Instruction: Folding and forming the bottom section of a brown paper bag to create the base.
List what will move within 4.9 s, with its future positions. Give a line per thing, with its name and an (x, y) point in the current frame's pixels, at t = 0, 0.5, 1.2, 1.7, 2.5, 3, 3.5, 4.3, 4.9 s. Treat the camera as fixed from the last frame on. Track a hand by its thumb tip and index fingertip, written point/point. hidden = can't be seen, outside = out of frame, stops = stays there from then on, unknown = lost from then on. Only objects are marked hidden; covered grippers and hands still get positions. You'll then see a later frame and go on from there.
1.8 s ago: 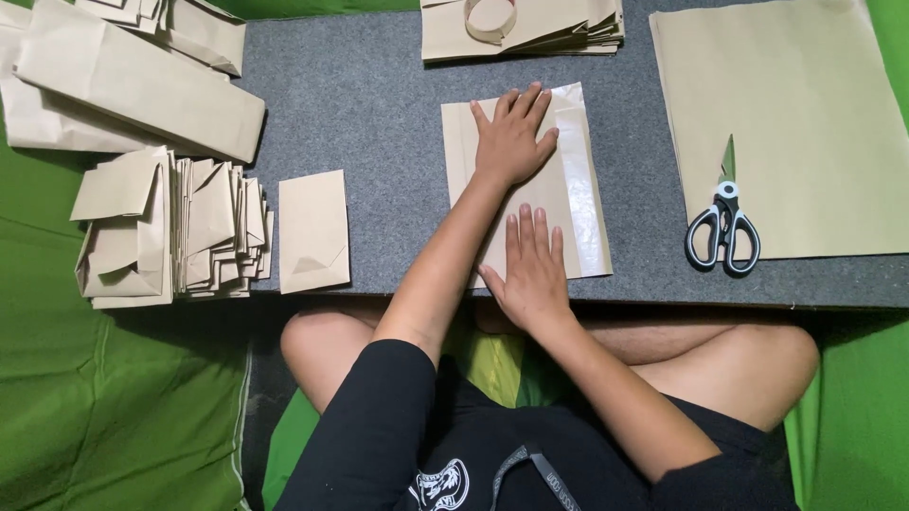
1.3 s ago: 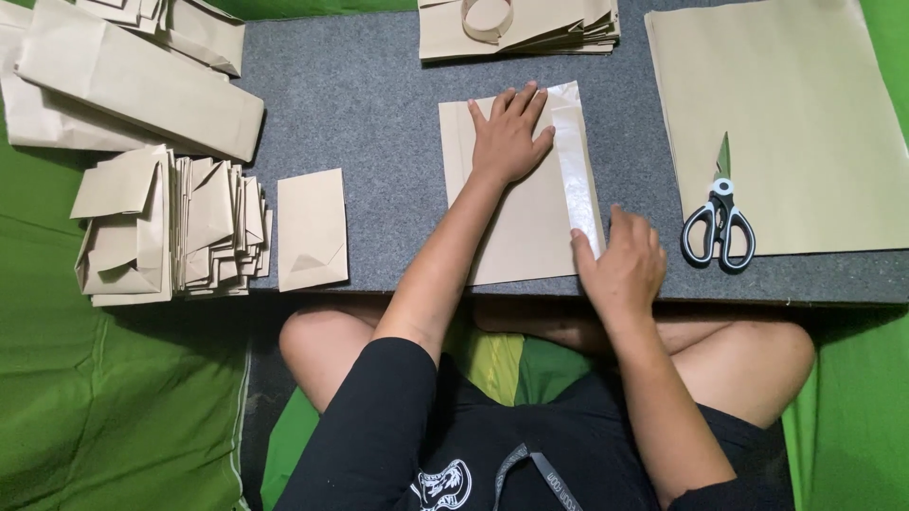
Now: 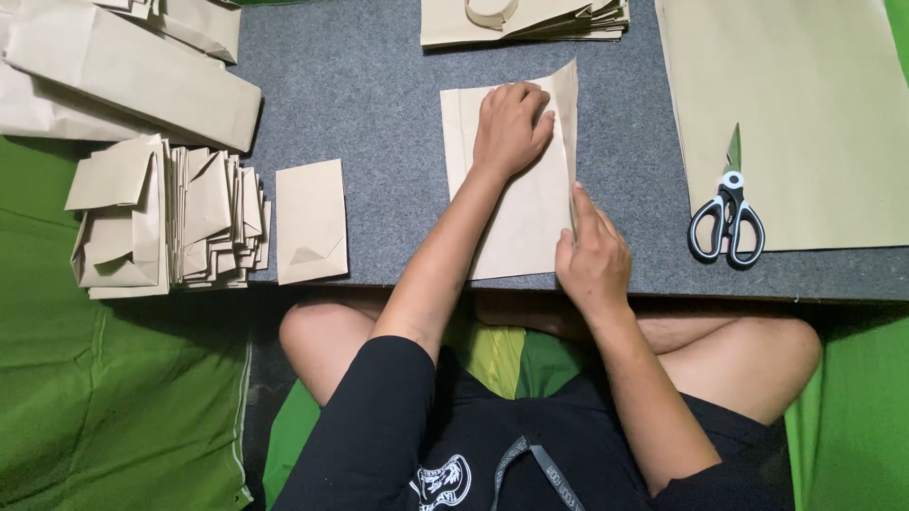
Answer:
left hand: (551, 113)/(543, 101) (549, 110)/(536, 59) (545, 106)/(535, 75) (562, 115)/(557, 90) (549, 182)/(554, 96) (547, 186)/(551, 97) (548, 185)/(552, 84) stops
right hand: (573, 237)/(583, 188) (525, 256)/(550, 216) (529, 262)/(553, 215) (529, 261)/(554, 216) (528, 263)/(554, 216) (528, 263)/(554, 216) (527, 264)/(552, 218) (564, 271)/(571, 251) (556, 274)/(561, 242)

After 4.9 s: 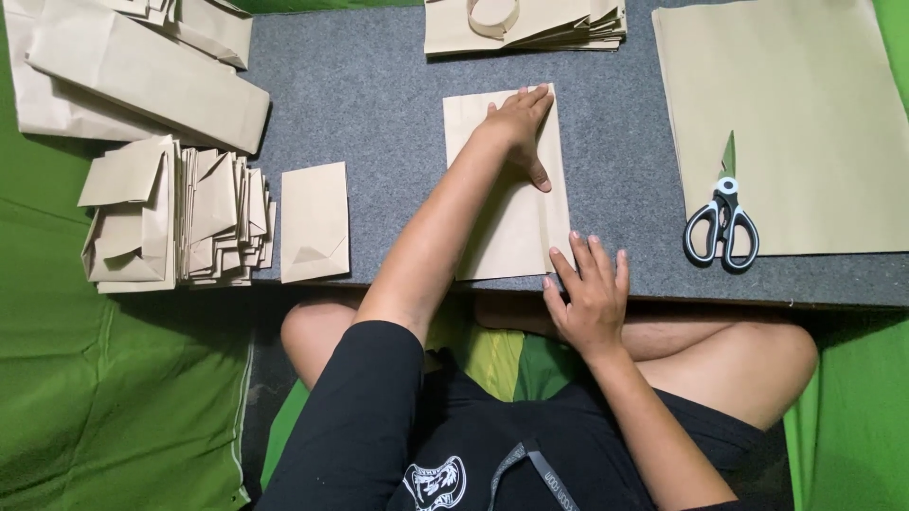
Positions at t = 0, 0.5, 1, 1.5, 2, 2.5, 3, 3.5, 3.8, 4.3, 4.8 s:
left hand: (541, 194)/(548, 95) (544, 192)/(549, 96) (547, 189)/(540, 140) (560, 172)/(532, 104) (554, 167)/(532, 96) (551, 180)/(533, 96) (546, 178)/(529, 97) (549, 181)/(531, 98) (547, 178)/(529, 97) (544, 176)/(542, 111) (542, 177)/(546, 103)
right hand: (548, 280)/(554, 249) (548, 279)/(551, 252) (544, 278)/(546, 256) (546, 278)/(549, 252) (547, 279)/(551, 252) (550, 278)/(550, 256) (553, 138)/(554, 114) (546, 108)/(554, 85) (551, 132)/(558, 109) (552, 138)/(559, 118) (551, 138)/(557, 117)

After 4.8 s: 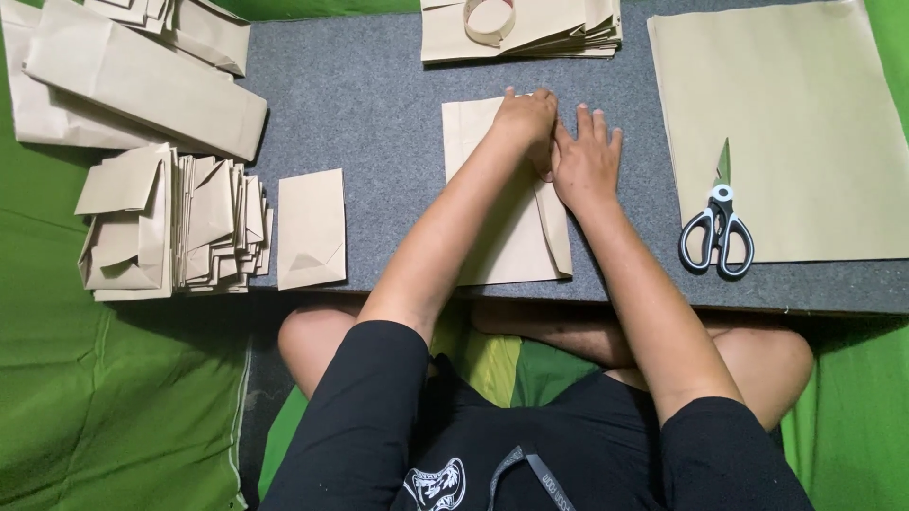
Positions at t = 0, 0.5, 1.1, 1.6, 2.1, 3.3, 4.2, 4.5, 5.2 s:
left hand: (540, 178)/(545, 103) (545, 182)/(550, 105) (543, 151)/(555, 111) (547, 180)/(558, 106) (550, 186)/(560, 97) (555, 180)/(560, 97) (559, 176)/(558, 93) (551, 171)/(548, 91) (536, 165)/(542, 92)
right hand: (549, 138)/(556, 118) (559, 218)/(561, 189) (569, 308)/(566, 281) (544, 284)/(557, 263) (566, 185)/(561, 167) (570, 236)/(567, 213) (572, 283)/(579, 267) (572, 199)/(569, 177) (555, 111)/(555, 93)

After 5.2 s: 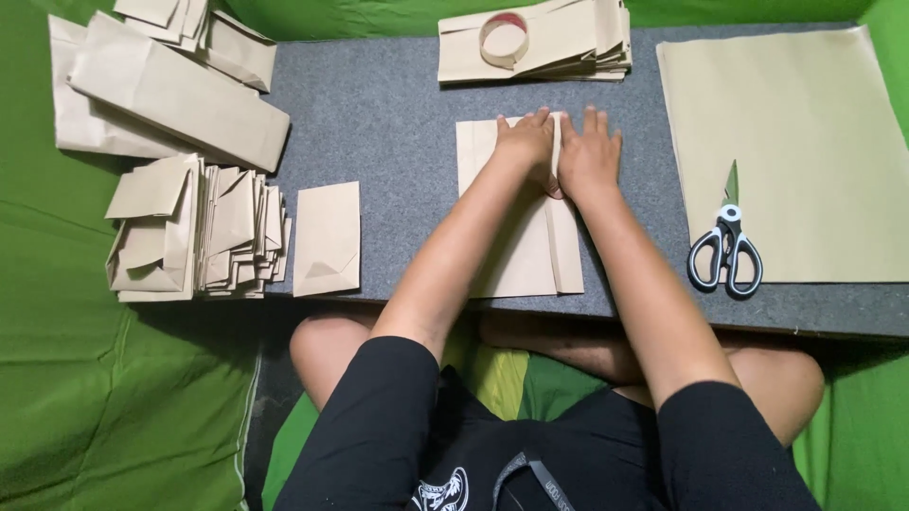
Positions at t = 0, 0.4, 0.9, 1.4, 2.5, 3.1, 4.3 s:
brown paper bag: (520, 204) (517, 202) (520, 201) (523, 201) (520, 203) (520, 204) (548, 213)
left hand: (543, 190)/(550, 119) (562, 197)/(550, 116) (556, 195)/(551, 117) (520, 300)/(478, 250) (499, 304)/(474, 270) (474, 183)/(459, 155) (441, 129)/(465, 131)
right hand: (562, 137)/(563, 120) (579, 248)/(573, 225) (586, 325)/(581, 296) (584, 284)/(590, 255) (450, 154)/(463, 118) (487, 254)/(497, 221) (511, 276)/(525, 246)

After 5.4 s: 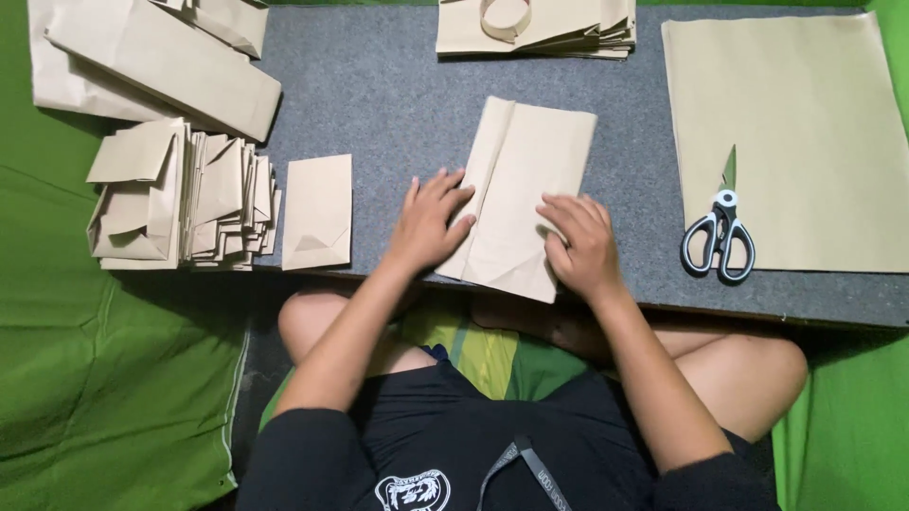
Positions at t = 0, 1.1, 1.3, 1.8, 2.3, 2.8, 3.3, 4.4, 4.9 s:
left hand: (471, 220)/(472, 193) (471, 231)/(464, 217) (472, 231)/(464, 217) (473, 232)/(464, 217) (474, 232)/(465, 218) (469, 233)/(465, 235) (464, 234)/(464, 238) (468, 240)/(464, 247) (452, 290)/(458, 265)
right hand: (550, 231)/(535, 210) (520, 295)/(535, 245) (519, 294)/(534, 246) (520, 295)/(535, 246) (520, 294)/(535, 246) (520, 296)/(536, 246) (520, 295)/(537, 247) (523, 293)/(536, 250) (553, 280)/(550, 269)

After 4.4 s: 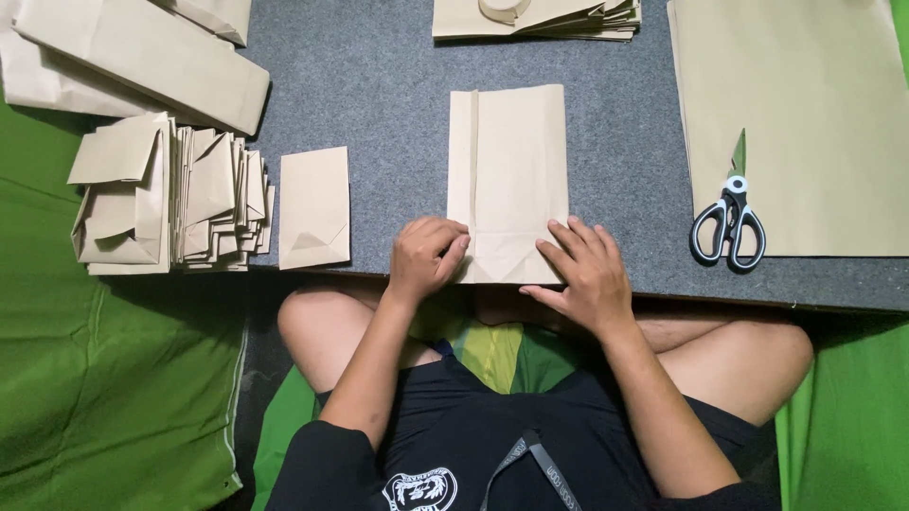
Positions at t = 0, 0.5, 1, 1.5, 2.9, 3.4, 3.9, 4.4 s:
brown paper bag: (508, 185) (504, 191) (505, 193) (501, 192) (501, 183) (489, 181) stops
left hand: (467, 234)/(464, 241) (453, 285)/(458, 260) (457, 270)/(452, 261) (451, 252)/(443, 254) (494, 246)/(496, 216) (500, 253)/(495, 212) (516, 236)/(532, 191) (526, 240)/(529, 193)
right hand: (525, 286)/(538, 242) (555, 273)/(552, 262) (556, 256)/(573, 222) (550, 252)/(570, 216) (511, 271)/(519, 238) (527, 221)/(540, 207) (525, 241)/(549, 194) (514, 263)/(554, 176)

